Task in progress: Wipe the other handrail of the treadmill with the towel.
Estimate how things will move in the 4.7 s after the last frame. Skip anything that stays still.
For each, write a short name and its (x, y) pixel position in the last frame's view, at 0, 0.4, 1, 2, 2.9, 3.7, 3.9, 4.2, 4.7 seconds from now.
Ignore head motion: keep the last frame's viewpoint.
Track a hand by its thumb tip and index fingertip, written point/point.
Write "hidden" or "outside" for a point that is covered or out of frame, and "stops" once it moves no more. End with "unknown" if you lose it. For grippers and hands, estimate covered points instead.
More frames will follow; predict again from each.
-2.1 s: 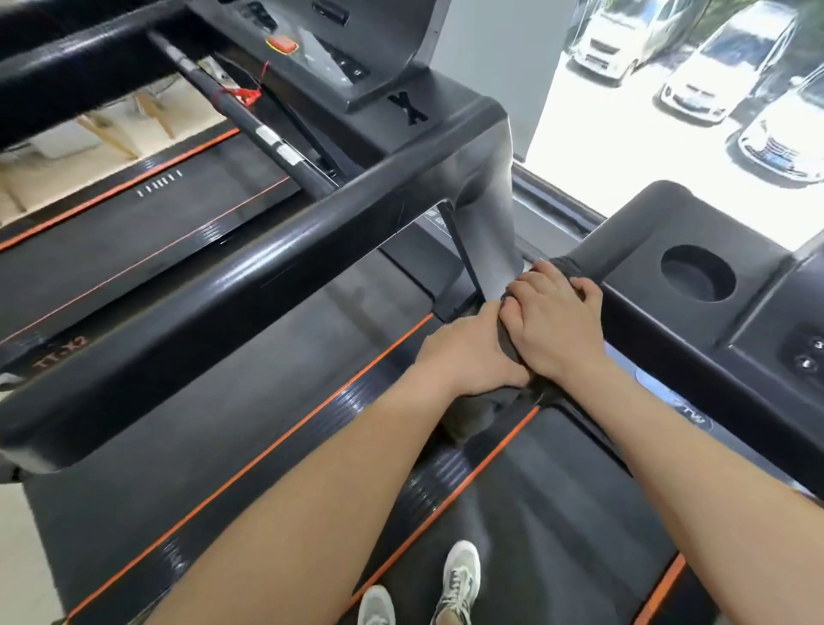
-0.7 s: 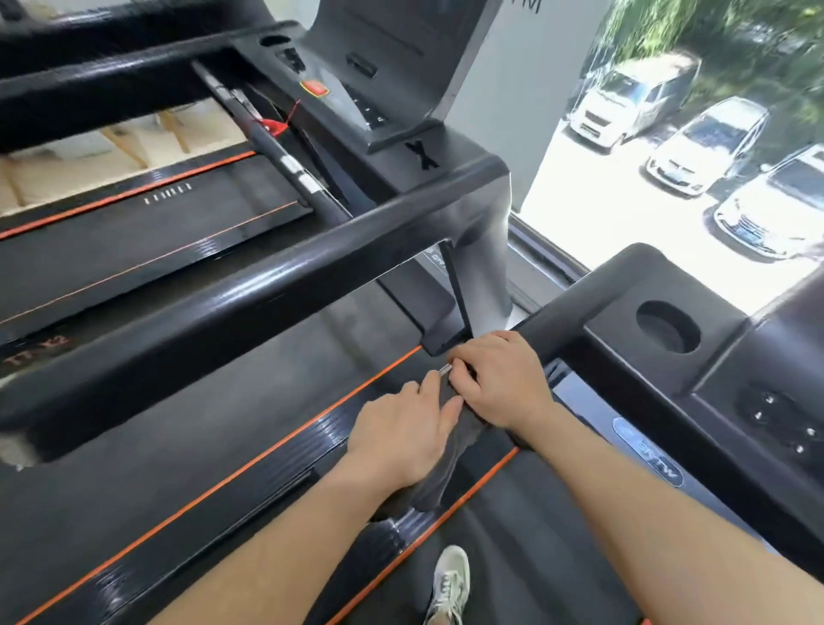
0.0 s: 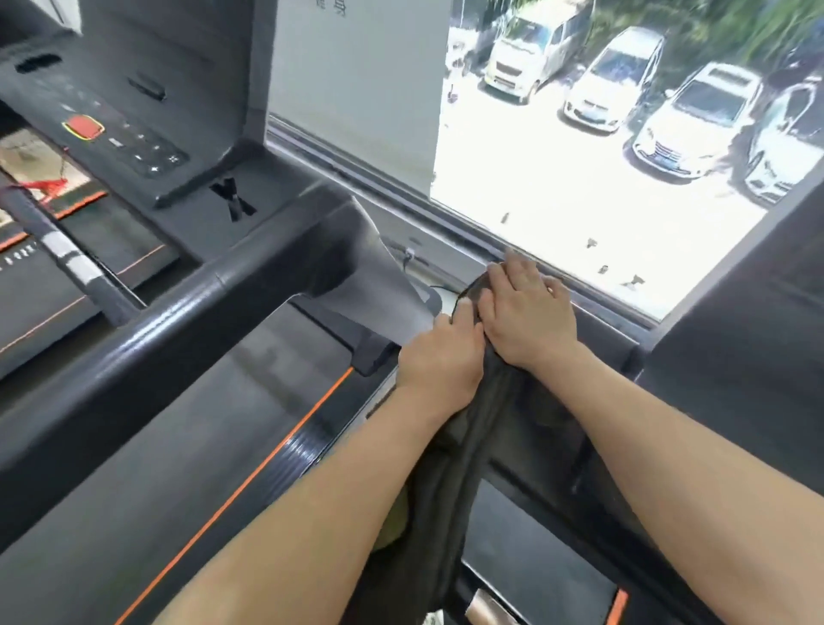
green and dark gray towel: (453, 451) (494, 400) (377, 438) outside outside outside (498, 616) outside outside
left hand: (476, 340)/(462, 322) (521, 284)/(509, 267) (365, 528)/(349, 441) outside outside outside (454, 575)/(474, 554) (429, 563)/(445, 525) outside
right hand: (485, 293)/(494, 271) (525, 280)/(527, 275) (370, 488)/(392, 441) (505, 605)/(486, 555) outside outside outside/(507, 593) (460, 609)/(487, 555) outside

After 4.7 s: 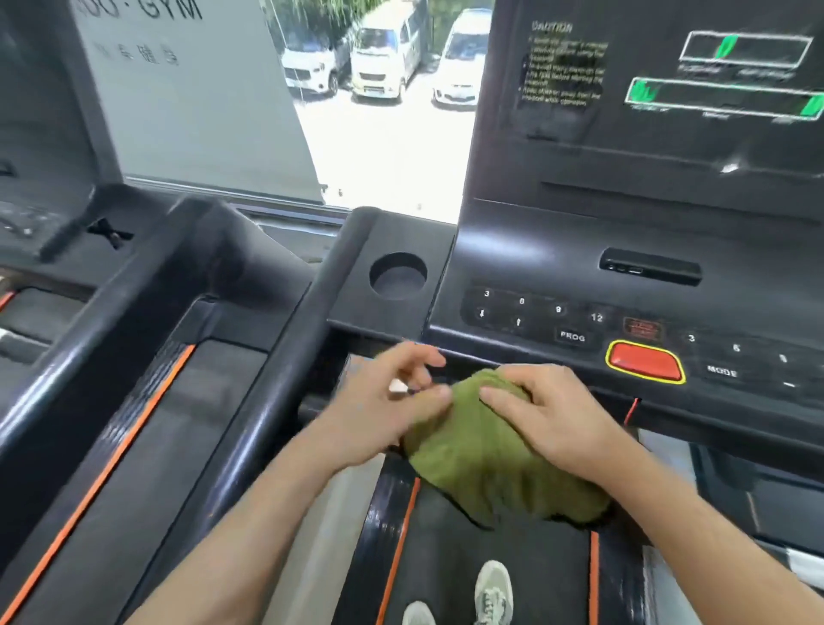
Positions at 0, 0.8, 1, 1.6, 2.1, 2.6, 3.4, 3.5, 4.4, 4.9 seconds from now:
green and dark gray towel: (489, 451) (349, 306) (371, 280) (384, 264) (369, 257) (371, 317) (363, 301) stops
left hand: (441, 389)/(448, 373) (364, 294)/(342, 273) (369, 234)/(362, 212) (402, 237)/(411, 213) (359, 268)/(369, 261) (338, 292)/(337, 291) (408, 288)/(415, 288) (402, 294)/(418, 295) (404, 302)/(418, 301) (396, 275)/(398, 275)
right hand: (476, 383)/(495, 413) (394, 317)/(389, 307) (404, 296)/(399, 273) (423, 277)/(421, 255) (391, 280)/(397, 289) (427, 289)/(414, 283) (430, 283)/(422, 283) (430, 286)/(424, 285) (413, 304)/(414, 304) (418, 308)/(420, 296)

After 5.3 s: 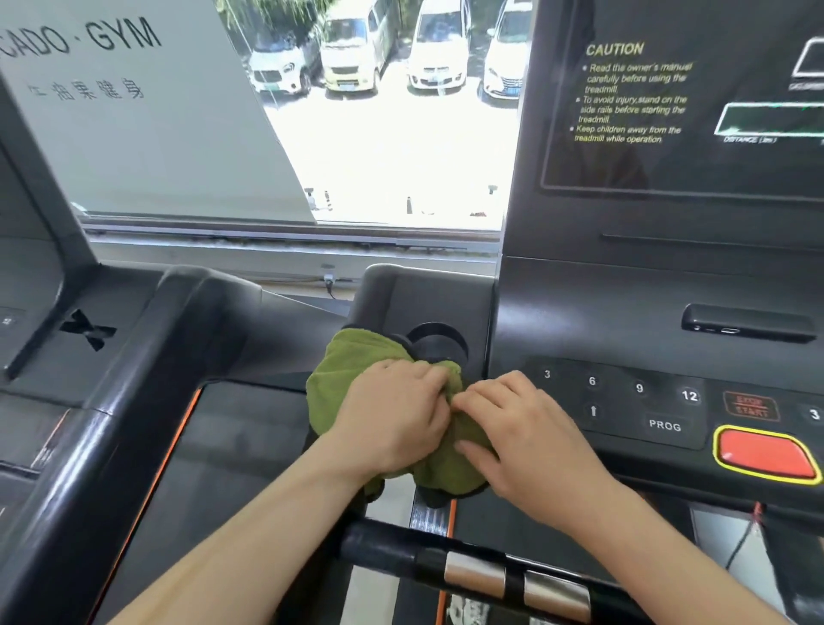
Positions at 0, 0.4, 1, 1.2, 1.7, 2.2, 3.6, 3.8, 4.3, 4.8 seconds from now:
green and dark gray towel: (393, 410) (437, 341) (409, 361) (391, 393) (392, 480) (474, 623) (477, 573) (436, 555) outside outside
left hand: (442, 393)/(437, 397) (471, 250)/(455, 227) (466, 391)/(482, 359) (382, 378)/(378, 338) (409, 519)/(411, 494) outside (466, 589)/(458, 553) (410, 580)/(408, 545) outside outside
right hand: (457, 446)/(457, 416) (459, 361)/(478, 316) (474, 484)/(443, 439) (462, 459)/(435, 400) (498, 518)/(451, 509) outside (485, 599)/(496, 562) (445, 583)/(461, 546) outside outside

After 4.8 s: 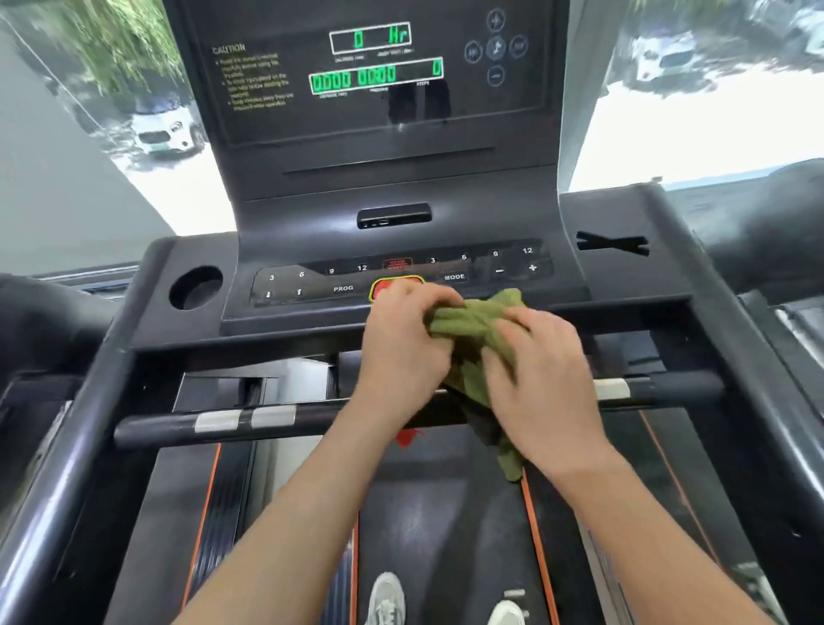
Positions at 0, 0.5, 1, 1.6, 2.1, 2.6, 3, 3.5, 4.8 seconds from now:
green and dark gray towel: (476, 348) (482, 426) (495, 409) (478, 406) (616, 406) (524, 403) (627, 411) (581, 402) (621, 274)
left hand: (441, 342)/(461, 304) (393, 395)/(404, 380) (409, 431)/(415, 381) (396, 416)/(412, 390) (621, 430)/(594, 387) (450, 460)/(438, 411) (601, 404)/(602, 387) (574, 405)/(546, 383) (590, 271)/(574, 246)
right hand: (492, 352)/(492, 321) (410, 383)/(417, 384) (420, 396)/(421, 396) (435, 373)/(441, 399) (629, 359)/(641, 389) (458, 396)/(470, 403) (638, 369)/(639, 381) (596, 376)/(597, 381) (575, 203)/(560, 189)

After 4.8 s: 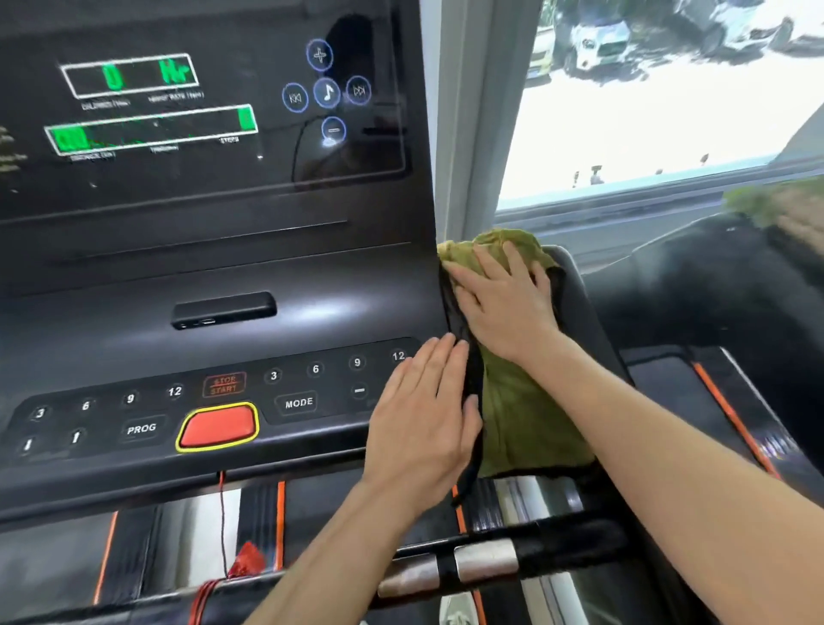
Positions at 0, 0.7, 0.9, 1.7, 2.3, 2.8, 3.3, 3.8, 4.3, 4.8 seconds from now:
green and dark gray towel: (515, 374) (528, 362) (557, 358) (528, 336) (570, 375) (544, 362) (585, 451) (621, 469) (628, 507) outside
left hand: (467, 393)/(454, 349) (487, 342)/(474, 304) (526, 366)/(527, 306) (525, 321)/(524, 260) (564, 381)/(567, 316) (548, 318)/(539, 277) (521, 334)/(565, 323) (649, 513)/(613, 435) (638, 507)/(586, 496) outside/(661, 587)
right hand: (459, 284)/(446, 260) (490, 274)/(488, 243) (534, 304)/(563, 266) (539, 288)/(590, 279) (578, 352)/(610, 324) (548, 292)/(585, 264) (602, 442)/(654, 390) (646, 450)/(642, 416) (608, 474)/(662, 418) outside

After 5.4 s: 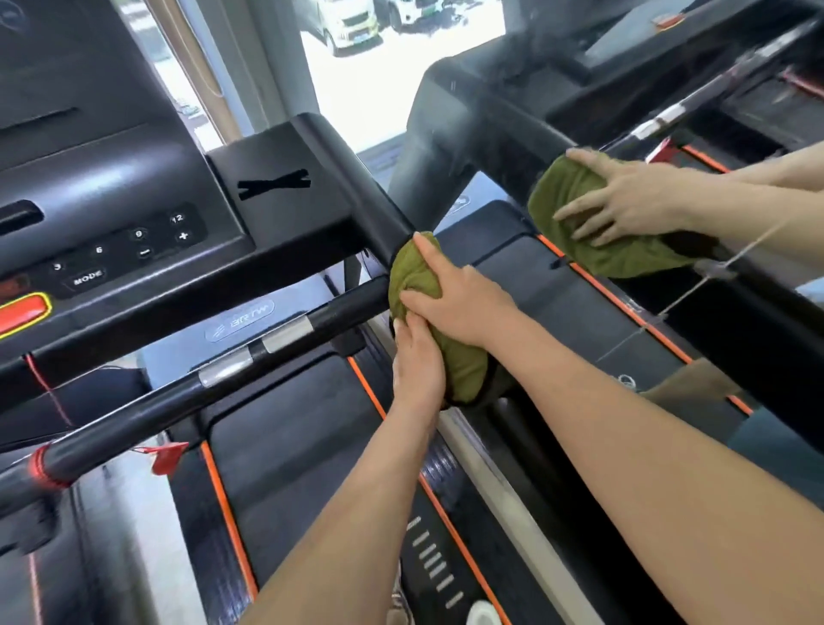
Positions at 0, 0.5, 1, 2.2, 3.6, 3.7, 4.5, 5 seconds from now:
green and dark gray towel: (440, 329) (462, 363) (513, 472) (509, 427) (466, 383) (506, 435) (495, 400) (520, 416)
left hand: (412, 304)/(417, 299) (430, 340)/(460, 344) (539, 351)/(508, 362) (458, 309)/(444, 292) (368, 310)/(356, 296) (362, 309)/(354, 298) (445, 355)/(451, 301) (566, 425)/(532, 349)
right hand: (403, 292)/(413, 230) (422, 309)/(442, 258) (524, 466)/(568, 394) (588, 484)/(592, 390) (446, 383)/(484, 297) (468, 423)/(518, 329) (441, 335)/(442, 331) (516, 358)/(496, 377)

